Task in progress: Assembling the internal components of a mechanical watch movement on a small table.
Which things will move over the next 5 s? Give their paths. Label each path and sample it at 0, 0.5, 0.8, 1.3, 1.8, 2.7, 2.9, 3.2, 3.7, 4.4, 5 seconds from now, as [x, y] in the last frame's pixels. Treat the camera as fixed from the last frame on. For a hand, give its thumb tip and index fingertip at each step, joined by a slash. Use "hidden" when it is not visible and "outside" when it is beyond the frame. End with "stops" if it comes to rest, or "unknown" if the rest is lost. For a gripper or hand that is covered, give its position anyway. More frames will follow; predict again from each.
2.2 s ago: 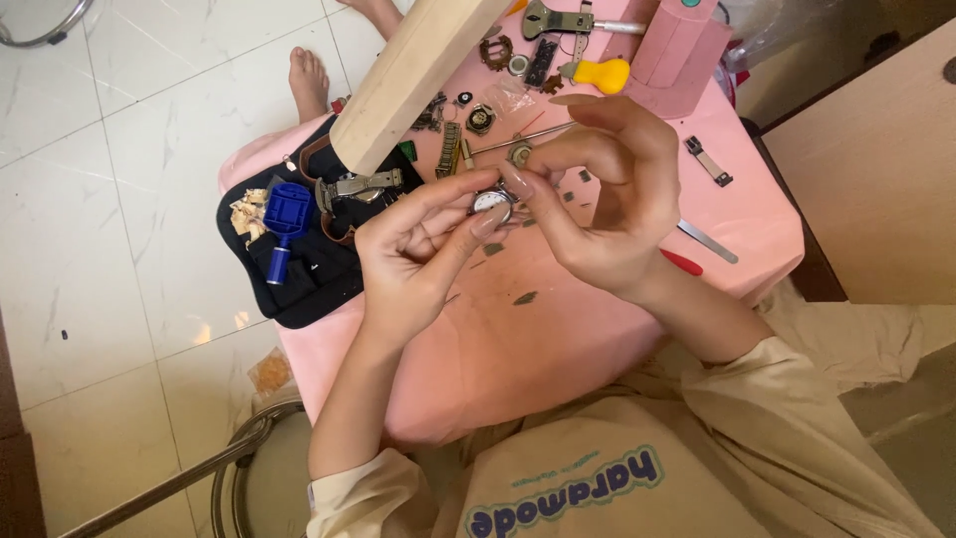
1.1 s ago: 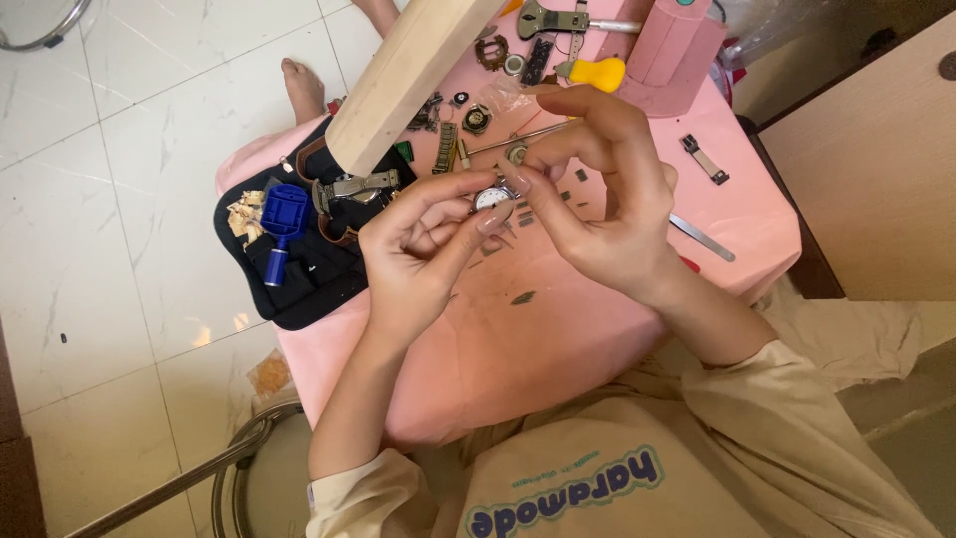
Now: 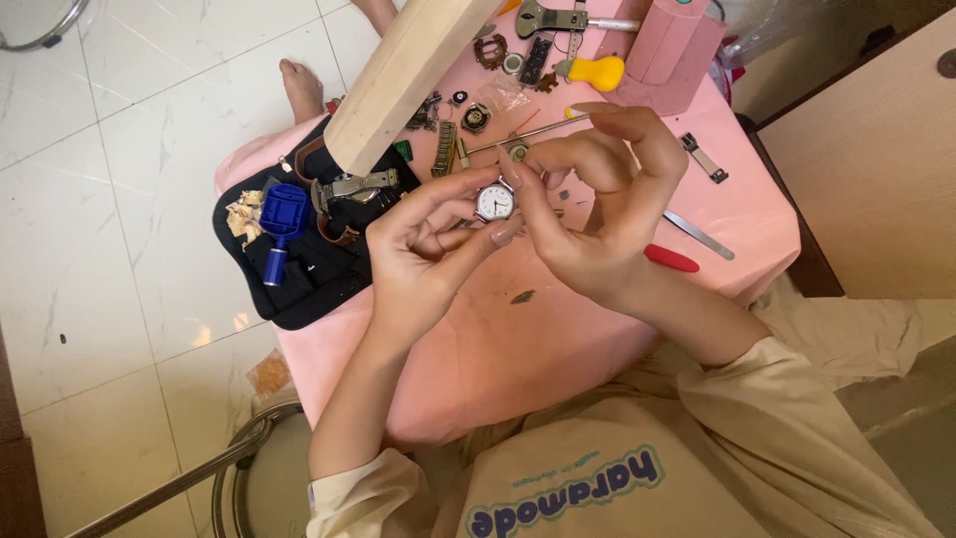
silver watch case with white dial: [496, 202] [497, 202] [496, 202] [490, 197] [492, 198] [494, 205] [490, 204] [497, 208] [480, 199] [437, 194] [425, 205]
left hand: [502, 236]/[489, 175] [503, 234]/[491, 176] [502, 234]/[488, 176] [486, 225]/[483, 174] [495, 230]/[490, 173] [498, 230]/[474, 161] [488, 215]/[478, 166] [486, 201]/[492, 174] [464, 191]/[498, 182] [415, 187]/[456, 184] [396, 184]/[437, 188]
right hand: [519, 158]/[593, 119] [529, 157]/[606, 139] [525, 153]/[601, 139] [504, 174]/[580, 88] [499, 179]/[533, 103] [507, 191]/[520, 190] [512, 186]/[524, 198] [518, 191]/[528, 216] [599, 159]/[593, 197] [590, 209]/[595, 201] [539, 237]/[534, 223]

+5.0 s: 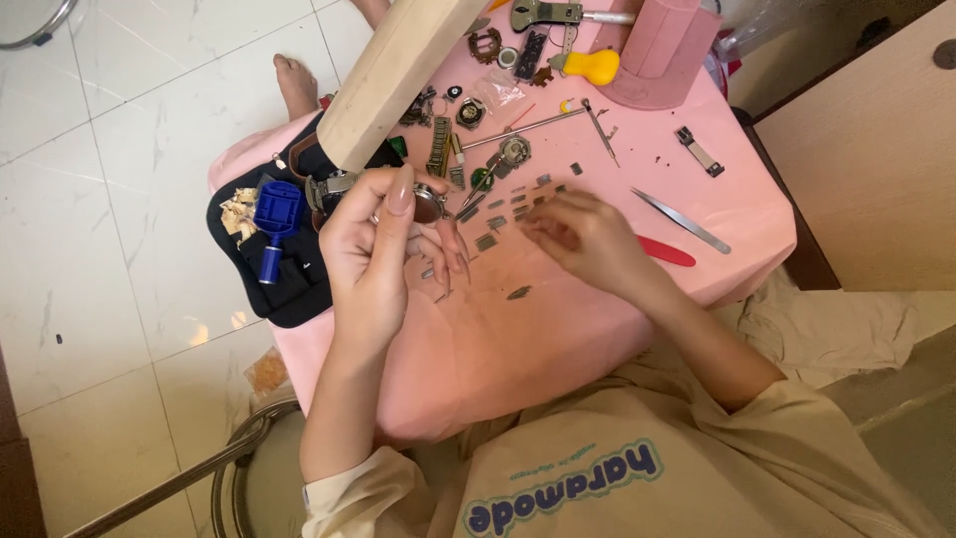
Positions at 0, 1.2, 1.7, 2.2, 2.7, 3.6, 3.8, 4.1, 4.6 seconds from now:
silver watch case with white dial: [423, 203] [423, 200] [430, 201] [429, 196] [467, 197] [474, 203] [466, 202] stops
steel tweezers: [683, 220] [516, 223] [518, 224] [540, 222] [549, 226] [553, 229] [577, 224] [585, 276] [574, 284]
left hand: [393, 182]/[435, 186] [394, 183]/[433, 180] [402, 183]/[441, 181] [404, 179]/[441, 176] [442, 184]/[476, 180] [453, 191]/[483, 184] [442, 190]/[475, 183] stops
right hand: [537, 234]/[533, 220] [527, 228]/[540, 224] [529, 230]/[541, 223] [530, 229]/[544, 223] [540, 222]/[547, 219] [540, 216]/[547, 216] [557, 225]/[567, 218] [579, 283]/[591, 277] [573, 294]/[586, 288]

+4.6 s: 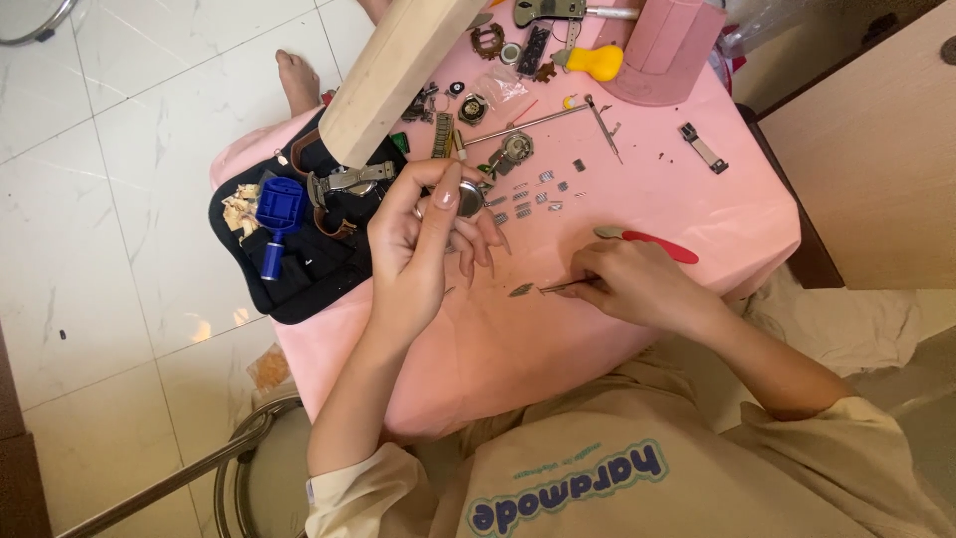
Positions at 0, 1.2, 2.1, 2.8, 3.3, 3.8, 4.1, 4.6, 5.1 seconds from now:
silver watch case with white dial: [466, 197] [497, 217] [506, 232] [508, 232] [506, 229] [503, 220] [490, 210] [502, 234] [491, 229]
steel tweezers: [577, 281] [582, 233] [574, 248] [580, 246] [584, 243] [593, 232] [656, 183] [695, 211] [694, 218]
left hand: [442, 183]/[474, 177] [489, 206]/[509, 190] [490, 217]/[514, 208] [493, 220]/[516, 209] [485, 217]/[512, 207] [478, 207]/[505, 198] [479, 206]/[493, 187] [501, 234]/[504, 215] [483, 219]/[492, 206]
right hand: [575, 292]/[589, 286] [551, 232]/[572, 230] [540, 236]/[563, 236] [543, 236]/[565, 234] [540, 233]/[563, 233] [550, 227]/[572, 225] [631, 178]/[648, 177] [667, 205]/[687, 192] [623, 249]/[634, 226]

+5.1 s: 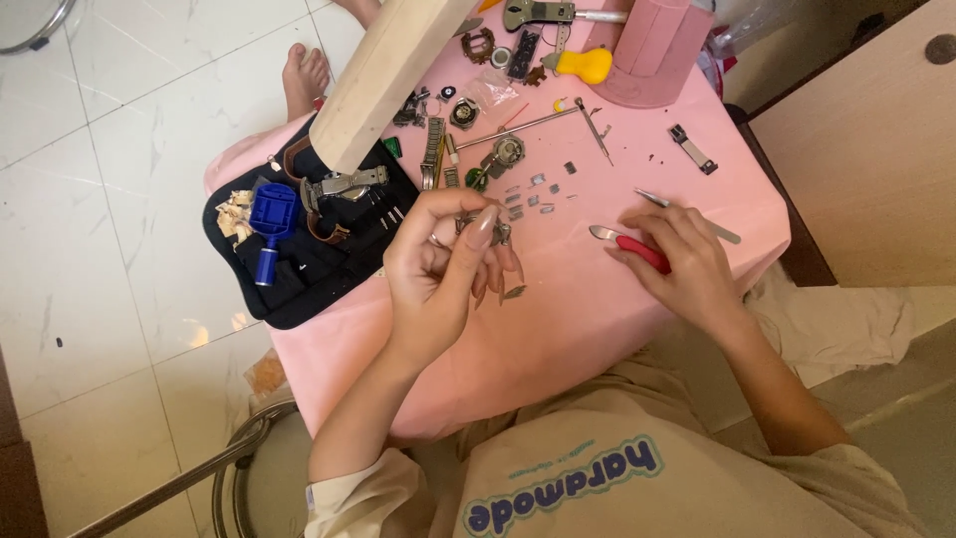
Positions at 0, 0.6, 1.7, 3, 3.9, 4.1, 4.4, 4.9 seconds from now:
silver watch case with white dial: [484, 229] [458, 223] stops
red-handled case knife: [633, 247] [624, 169] [590, 235] [582, 255] [572, 256] [563, 255] [552, 257] [550, 260]
left hand: [475, 219]/[484, 206] [453, 216]/[457, 195] [452, 223]/[446, 197] [455, 225]/[446, 202] [456, 224]/[446, 201] [451, 219]/[449, 198] stops
right hand: [617, 248]/[627, 225] [599, 233]/[629, 125] [565, 251]/[543, 203] [550, 285]/[525, 227] [526, 276]/[521, 228] [529, 269]/[507, 225] [522, 279]/[498, 223] [541, 285]/[496, 226]

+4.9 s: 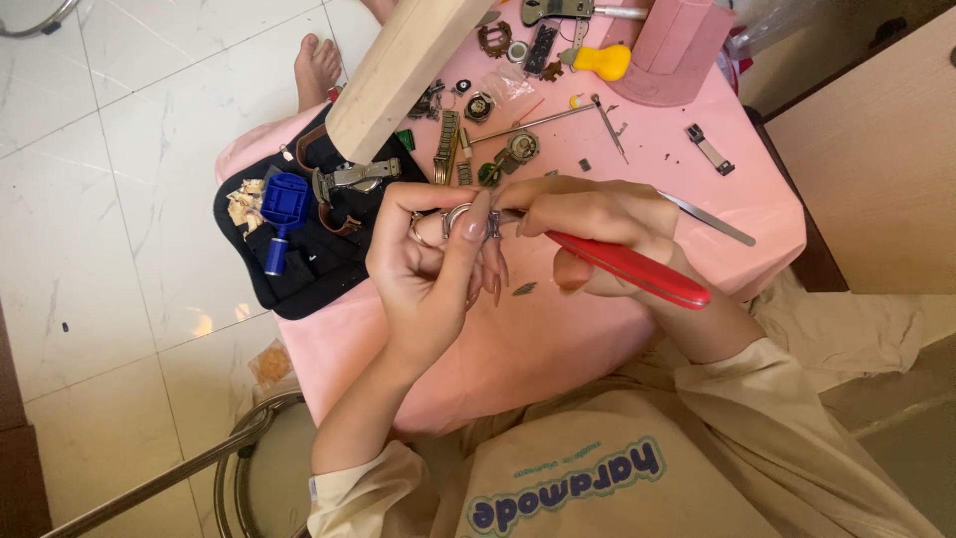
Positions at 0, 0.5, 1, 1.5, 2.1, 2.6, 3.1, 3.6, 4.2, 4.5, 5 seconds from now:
silver watch case with white dial: [472, 223] [476, 224] [454, 214] [456, 196] [452, 196] [450, 197] [456, 201] [464, 202] [472, 209] stops
red-handled case knife: [612, 260] [634, 235] [653, 209] [601, 230] [646, 166] [559, 176] [543, 180] [515, 213] [506, 208] stops
left hand: [469, 212]/[467, 191] [464, 215]/[465, 194] [452, 204]/[463, 164] [445, 201]/[470, 152] [453, 211]/[453, 147] [467, 214]/[464, 163] [478, 214]/[468, 166] [474, 217]/[458, 164] [477, 217]/[463, 166] [479, 218]/[465, 166] [480, 225]/[472, 166]
right hand: [560, 284]/[513, 223] [600, 268]/[527, 210] [585, 214]/[565, 178] [526, 195]/[529, 187] [588, 180]/[570, 129] [586, 267]/[550, 122] [541, 206]/[534, 143] [507, 241]/[490, 183] [508, 234]/[486, 185] [510, 233]/[489, 184] [514, 229]/[495, 186]

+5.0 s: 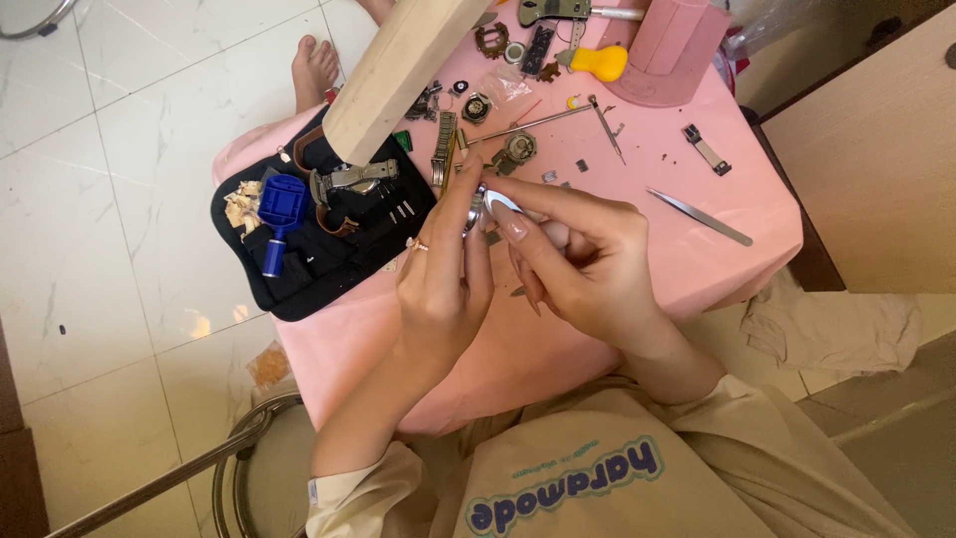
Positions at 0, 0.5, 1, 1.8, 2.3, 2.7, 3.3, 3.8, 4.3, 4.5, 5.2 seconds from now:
silver watch case with white dial: [474, 212] [475, 217] [480, 221] [485, 217] [485, 216] [475, 205] [470, 221] [455, 215] [454, 215] [455, 216] [491, 279]
red-handled case knife: [505, 203] [504, 207] [505, 212] [516, 207] [513, 206] [539, 181] [595, 234] [575, 243] [563, 255] [560, 252] [604, 260]
left hand: [478, 226]/[469, 166] [473, 232]/[474, 176] [472, 237]/[480, 185] [475, 233]/[495, 180] [477, 235]/[498, 173] [487, 220]/[498, 163] [485, 232]/[498, 198] [465, 226]/[463, 174] [464, 228]/[461, 173] [464, 231]/[461, 174] [512, 294]/[531, 265]
right hand: [511, 229]/[491, 187] [510, 230]/[492, 192] [512, 236]/[495, 201] [526, 229]/[509, 195] [529, 220]/[507, 192] [541, 203]/[521, 171] [529, 233]/[511, 198] [523, 233]/[497, 196] [512, 243]/[481, 199] [512, 240]/[484, 197] [563, 260]/[556, 234]

